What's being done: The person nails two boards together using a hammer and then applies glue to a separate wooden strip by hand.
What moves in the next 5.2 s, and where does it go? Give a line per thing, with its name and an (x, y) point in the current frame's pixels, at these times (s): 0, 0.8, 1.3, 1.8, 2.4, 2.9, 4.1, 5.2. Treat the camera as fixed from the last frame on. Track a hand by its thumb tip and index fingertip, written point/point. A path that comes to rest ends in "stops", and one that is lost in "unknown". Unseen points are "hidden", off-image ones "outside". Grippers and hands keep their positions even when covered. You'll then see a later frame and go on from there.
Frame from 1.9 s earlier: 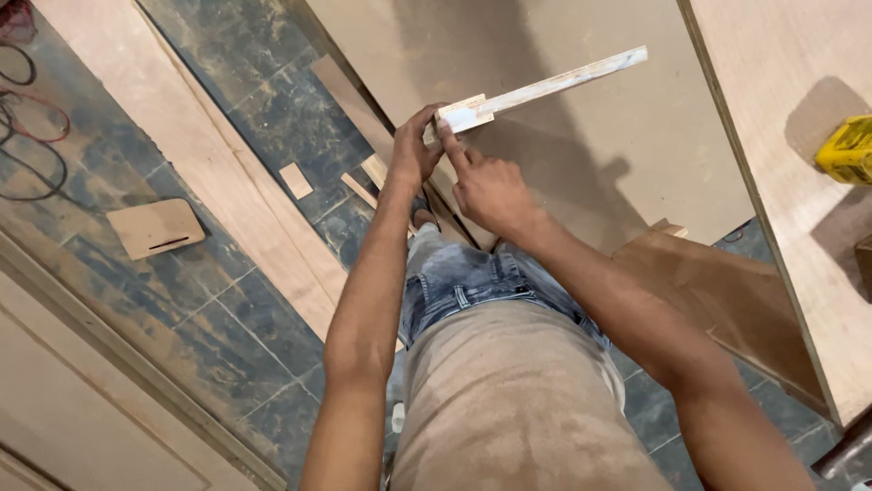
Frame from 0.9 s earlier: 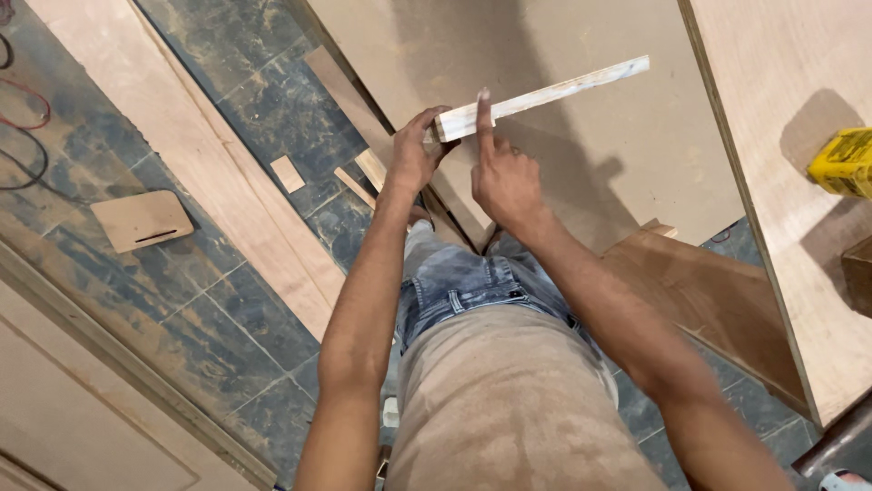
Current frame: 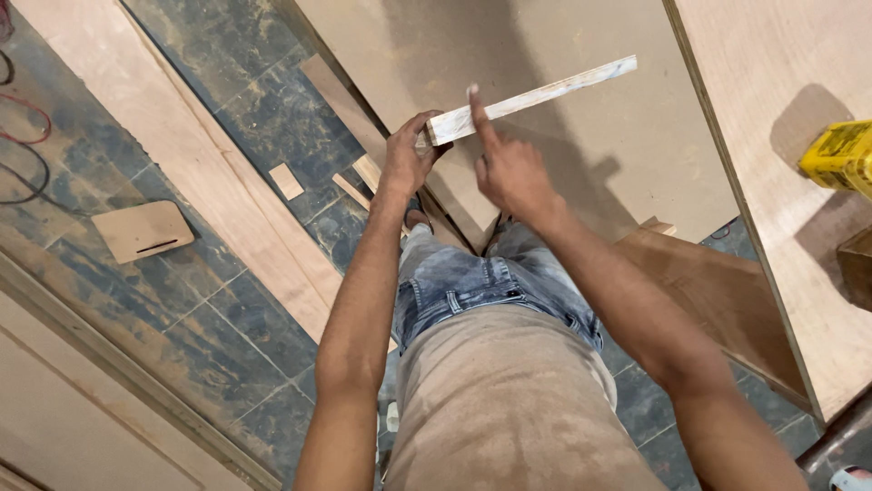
right hand: (485, 161)/(481, 91) (478, 182)/(476, 115) (486, 190)/(481, 124) (448, 189)/(441, 120) (467, 177)/(463, 111) (511, 177)/(515, 113) (534, 162)/(533, 101) (539, 146)/(538, 89)

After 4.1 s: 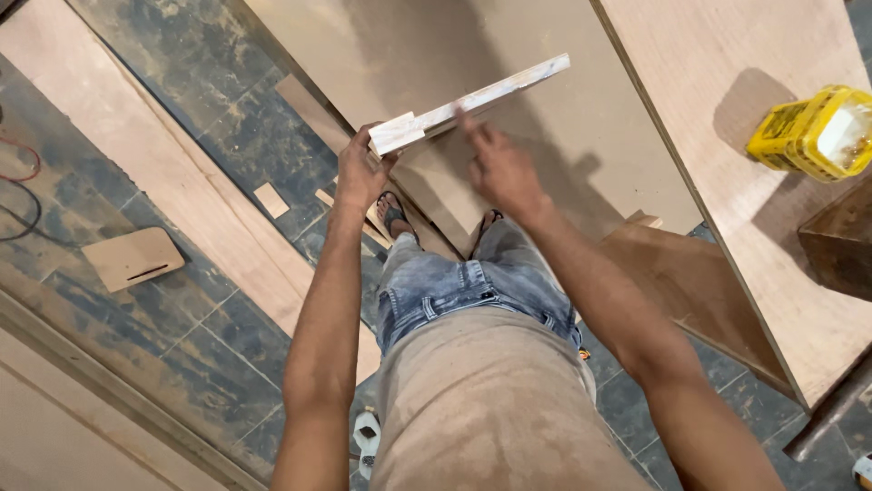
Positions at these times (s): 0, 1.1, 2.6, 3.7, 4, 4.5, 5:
plywood panel with thickened edge: (470, 105) (472, 108) (472, 106) (467, 103) (465, 99) (444, 119) (454, 120)
right hand: (479, 166)/(467, 107) (480, 150)/(469, 95) (424, 183)/(416, 131) (400, 177)/(412, 121) (377, 190)/(378, 137) (460, 168)/(484, 105) (493, 141)/(518, 90)

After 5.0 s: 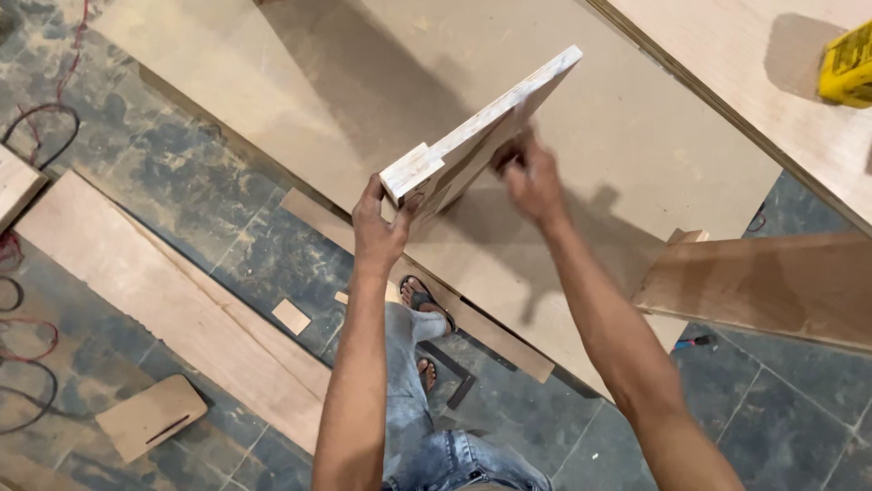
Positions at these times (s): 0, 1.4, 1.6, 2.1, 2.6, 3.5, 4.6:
plywood panel with thickened edge: (473, 147) (469, 168) (470, 165) (474, 157) (474, 153) (479, 159) (486, 185)
left hand: (418, 196)/(399, 176) (421, 197)/(400, 175) (417, 198)/(401, 176) (416, 204)/(401, 181) (412, 203)/(399, 178) (421, 204)/(404, 184) (445, 227)/(425, 206)
right hand: (521, 163)/(538, 91) (547, 151)/(562, 83) (559, 174)/(552, 103) (504, 175)/(503, 124) (486, 184)/(471, 146) (575, 135)/(589, 78) (444, 235)/(482, 189)

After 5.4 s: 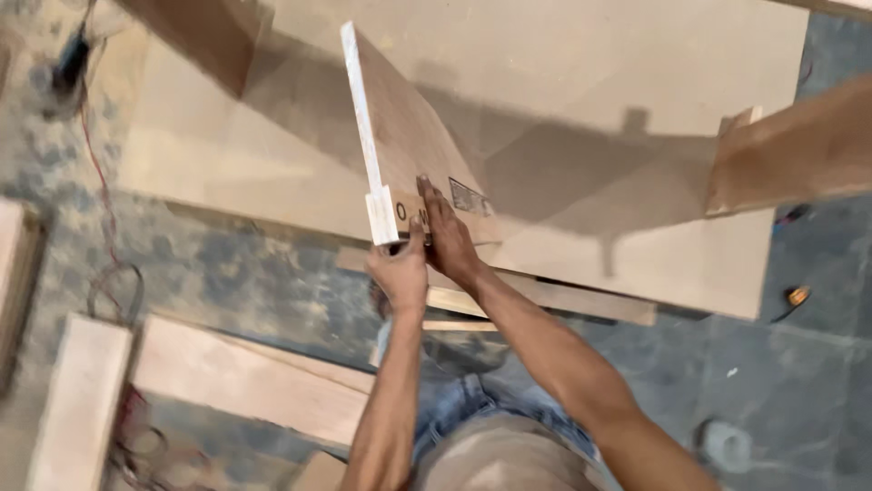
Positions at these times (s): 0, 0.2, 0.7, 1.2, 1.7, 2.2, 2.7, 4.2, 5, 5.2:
plywood panel with thickened edge: (409, 153) (391, 118) (464, 28) (478, 61) (481, 71) (503, 73) (514, 88) (503, 93) outside outside
left hand: (417, 218)/(405, 221) (385, 175)/(378, 173) (442, 56)/(436, 53) outside outside outside outside outside outside outside
right hand: (417, 229)/(424, 176) (390, 192)/(402, 136) (440, 67)/(472, 20) (463, 81)/(504, 32) (466, 51)/(493, 24) (484, 51)/(493, 48) (489, 64)/(501, 61) (473, 66)/(491, 47) outside outside

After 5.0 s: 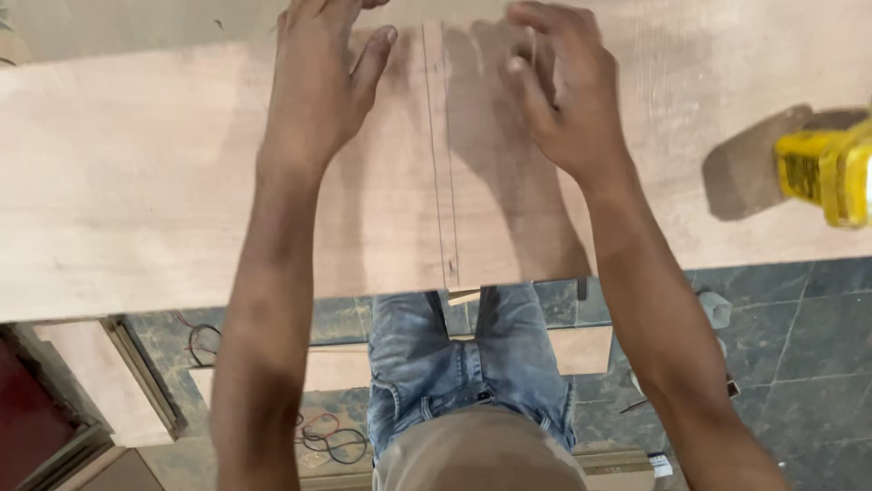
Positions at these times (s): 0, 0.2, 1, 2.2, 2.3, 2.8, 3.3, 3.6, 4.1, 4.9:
plywood panel with thickened edge: (463, 292) (463, 292) (430, 49) (454, 288) (454, 288) (446, 271) (459, 267) (463, 276) (439, 270) (438, 276)
left hand: (391, 33)/(387, 7) (404, 40)/(383, 27) (409, 42)/(404, 33) (345, 320)/(362, 308) (345, 309)/(363, 282) (344, 262)/(365, 240) (347, 274)/(369, 253) stops
right hand: (524, 62)/(516, 23) (474, 37)/outside (456, 41)/outside (467, 339)/(477, 310) (449, 324)/(477, 281) (424, 258)/(441, 234) (438, 256)/(449, 233) (437, 265)/(460, 237) (438, 245)/(447, 223) (441, 255)/(454, 235)

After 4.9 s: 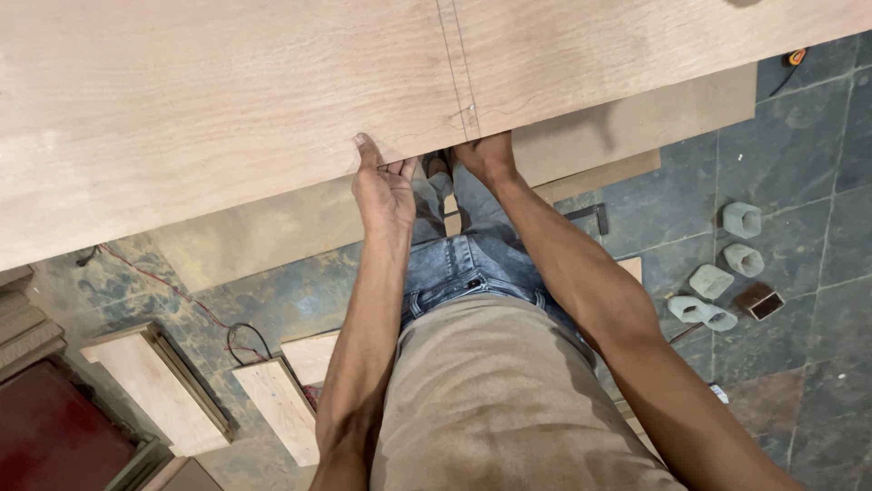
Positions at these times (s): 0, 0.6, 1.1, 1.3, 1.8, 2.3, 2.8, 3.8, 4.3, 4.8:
plywood panel with thickened edge: (452, 155) (454, 158) (454, 157) (458, 160) (458, 146) (459, 154) (457, 153) outside outside outside
left hand: (359, 139)/(375, 126) (362, 137)/(377, 125) (360, 138)/(376, 124) (364, 143)/(378, 128) (360, 136)/(379, 121) (359, 140)/(378, 126) (359, 140)/(378, 127) outside outside outside
right hand: (452, 129)/(462, 105) (449, 128)/(459, 105) (454, 123)/(458, 102) (452, 132)/(461, 108) (441, 128)/(452, 103) (445, 128)/(452, 108) (446, 129)/(451, 116) outside outside outside

